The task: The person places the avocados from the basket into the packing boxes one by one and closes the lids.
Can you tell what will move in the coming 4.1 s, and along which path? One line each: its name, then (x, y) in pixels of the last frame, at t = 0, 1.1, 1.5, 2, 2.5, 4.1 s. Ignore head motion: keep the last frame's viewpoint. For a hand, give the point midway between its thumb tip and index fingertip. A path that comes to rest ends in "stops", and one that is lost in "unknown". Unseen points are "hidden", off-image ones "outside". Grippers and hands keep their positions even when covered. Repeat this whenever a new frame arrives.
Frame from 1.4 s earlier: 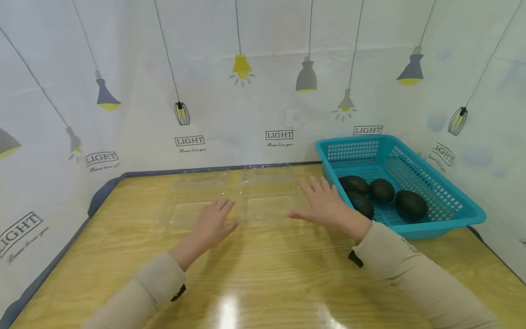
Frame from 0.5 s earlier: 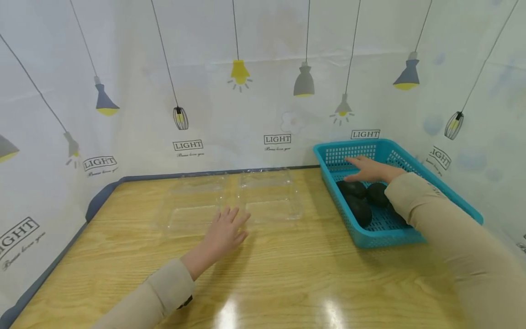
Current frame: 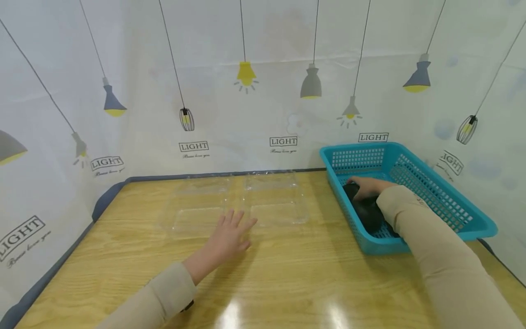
dark green avocado: (353, 191) (359, 183) (360, 163) (313, 150) (270, 174) (258, 212)
right hand: (346, 189) (350, 181) (348, 158) (308, 146) (267, 169) (253, 204)

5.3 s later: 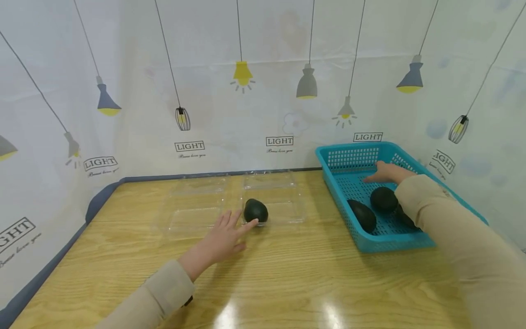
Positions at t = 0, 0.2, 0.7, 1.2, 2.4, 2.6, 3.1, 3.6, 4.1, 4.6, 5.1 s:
dark green avocado: (383, 200) (383, 200) (378, 196) (378, 194) (328, 158) (308, 164) (279, 196) (278, 206) stops
right hand: (368, 172) (371, 178) (364, 191) (365, 192) (315, 157) (297, 162) (271, 190) (272, 201) (275, 187) (289, 175) (292, 171)

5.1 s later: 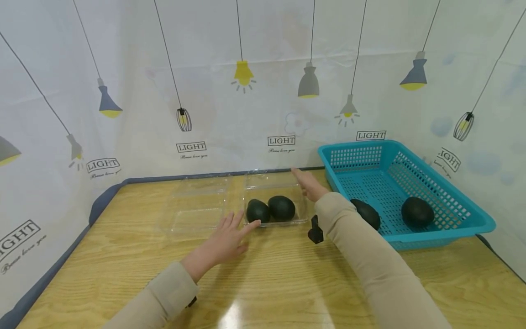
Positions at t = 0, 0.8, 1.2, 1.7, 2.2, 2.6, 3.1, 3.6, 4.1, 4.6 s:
left hand: (255, 230) (256, 230) (257, 229) (241, 210) (241, 210) (246, 212) (246, 213) (245, 213) (241, 214) (225, 219)
right hand: (294, 170) (305, 158) (304, 164) (307, 188) (307, 203) (307, 208) (304, 212) (305, 211) (285, 209) (272, 216)

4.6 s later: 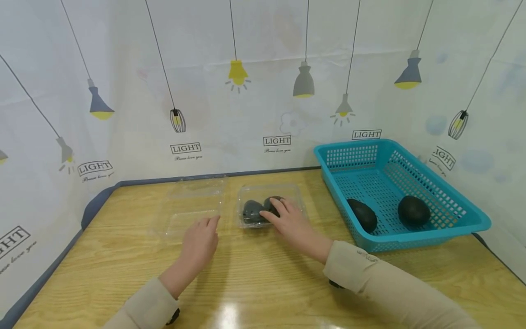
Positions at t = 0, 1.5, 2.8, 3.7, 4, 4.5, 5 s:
dark green avocado: (253, 212) (245, 183) stops
dark green avocado: (275, 207) (264, 179) stops
clear plastic clamshell box: (270, 207) (258, 179) stops
clear plastic clamshell box: (193, 210) (193, 210) (193, 212) (206, 239) (219, 243) (245, 240) (258, 237)
left hand: (220, 221) (221, 223) (214, 234) (233, 270) (245, 276) (273, 275) (285, 272)
right hand: (268, 217) (256, 184) (270, 152) (354, 165) (355, 177) (347, 193) (346, 199)

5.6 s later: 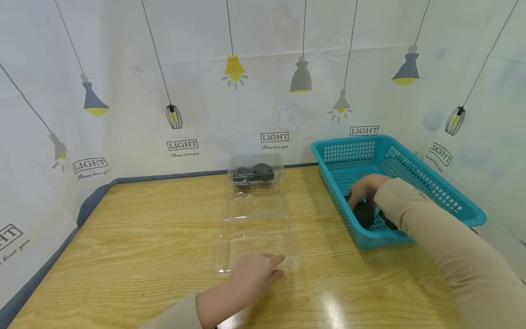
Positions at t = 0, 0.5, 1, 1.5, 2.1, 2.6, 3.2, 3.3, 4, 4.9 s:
dark green avocado: (362, 212) (362, 211) (363, 208) (362, 176) (310, 171) (260, 202) (245, 246) (246, 249) (242, 251) (242, 252)
left hand: (282, 262) (237, 232) (232, 240) (232, 241) unknown
right hand: (345, 204) (345, 202) (346, 197) (347, 168) (299, 164) (255, 193) (236, 239) (237, 243) (236, 239) (313, 169)

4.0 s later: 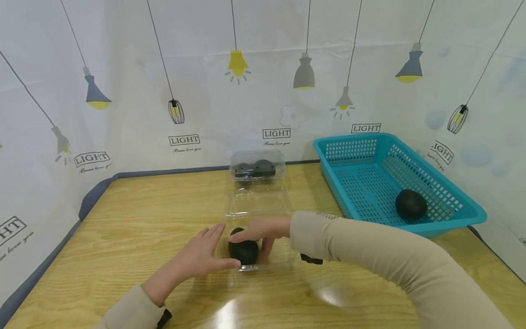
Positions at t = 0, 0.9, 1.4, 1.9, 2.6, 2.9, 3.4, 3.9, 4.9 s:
dark green avocado: (411, 205) (411, 205) (411, 205) (411, 205) (402, 205) (399, 195) (367, 169) (309, 184) (272, 239)
right hand: (238, 235) (315, 166) (374, 166) unknown

